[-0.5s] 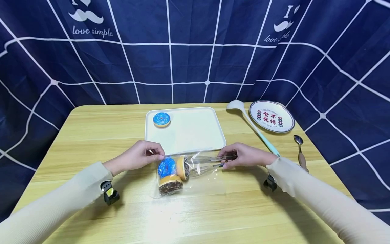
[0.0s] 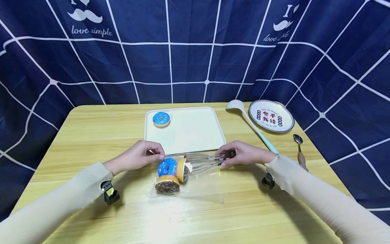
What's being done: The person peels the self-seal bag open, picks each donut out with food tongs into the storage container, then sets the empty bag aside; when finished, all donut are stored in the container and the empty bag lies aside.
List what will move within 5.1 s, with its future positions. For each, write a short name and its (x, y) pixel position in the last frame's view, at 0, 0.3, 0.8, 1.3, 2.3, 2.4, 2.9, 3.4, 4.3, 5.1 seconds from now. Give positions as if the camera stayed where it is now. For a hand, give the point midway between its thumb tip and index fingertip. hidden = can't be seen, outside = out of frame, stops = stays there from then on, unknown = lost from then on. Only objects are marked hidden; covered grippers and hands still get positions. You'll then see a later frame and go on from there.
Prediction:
metal food tongs: (209, 161) (208, 161) (210, 160) (216, 157) (227, 157) (231, 156) (240, 154) (252, 141) (225, 121) (223, 121)
chocolate sprinkled donut: (182, 170) (182, 172) (183, 173) (187, 168) (197, 163) (200, 162) (207, 160) (219, 142) (195, 120) (193, 119)
right hand: (225, 163) (225, 163) (227, 162) (232, 160) (245, 160) (249, 159) (258, 158) (270, 146) (238, 125) (234, 125)

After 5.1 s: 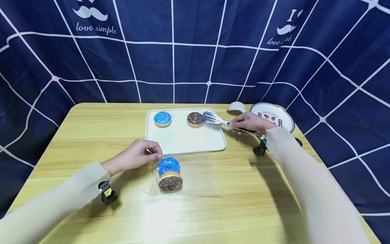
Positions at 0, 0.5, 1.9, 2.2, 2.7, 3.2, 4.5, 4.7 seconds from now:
metal food tongs: (224, 123) (230, 119) (231, 166) (224, 168) (210, 172) (203, 171) (209, 168) (212, 167)
chocolate sprinkled donut: (171, 182) (171, 182) (171, 182) (171, 182) (171, 182) (171, 182) (180, 175) (183, 173)
right hand: (236, 127) (242, 124) (245, 166) (236, 169) (222, 173) (216, 173) (227, 172) (230, 171)

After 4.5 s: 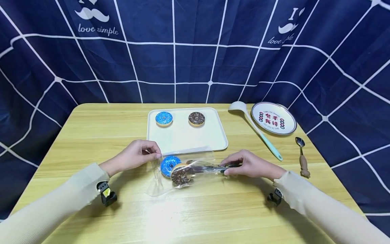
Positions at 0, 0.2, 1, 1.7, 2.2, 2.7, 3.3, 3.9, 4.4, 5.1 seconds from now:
metal food tongs: (210, 168) (214, 167) (240, 163) (251, 144) (219, 136) (199, 139) (195, 140) (201, 140) (221, 139) (240, 156)
chocolate sprinkled donut: (182, 175) (184, 173) (210, 165) (220, 140) (189, 132) (169, 139) stops
right hand: (228, 171) (231, 171) (257, 169) (264, 149) (232, 139) (211, 143) (207, 145) (212, 143) (235, 143) (254, 158)

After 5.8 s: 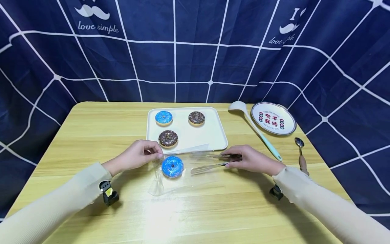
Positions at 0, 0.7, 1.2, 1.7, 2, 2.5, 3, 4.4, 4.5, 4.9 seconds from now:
metal food tongs: (216, 161) (203, 162) (201, 161) (207, 160) (217, 160) (238, 161) (254, 157) (224, 141) stops
blue sprinkled donut: (172, 167) (172, 167) (170, 167) (174, 164) (183, 162) (204, 160) (219, 153) (197, 136) stops
right hand: (229, 162) (216, 162) (216, 163) (220, 161) (231, 161) (252, 164) (268, 162) (238, 145) stops

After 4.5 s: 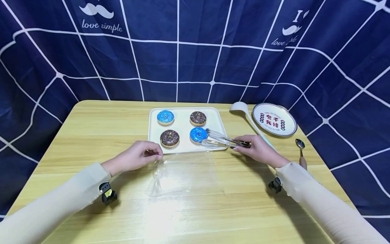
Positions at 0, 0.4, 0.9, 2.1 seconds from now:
clear plastic self-seal bag: (185, 174) (185, 175) (186, 175) (188, 183)
metal food tongs: (226, 141) (227, 142) (239, 134) (245, 134)
left hand: (166, 159) (166, 160) (180, 163) (185, 185)
right hand: (239, 146) (241, 146) (252, 141) (259, 143)

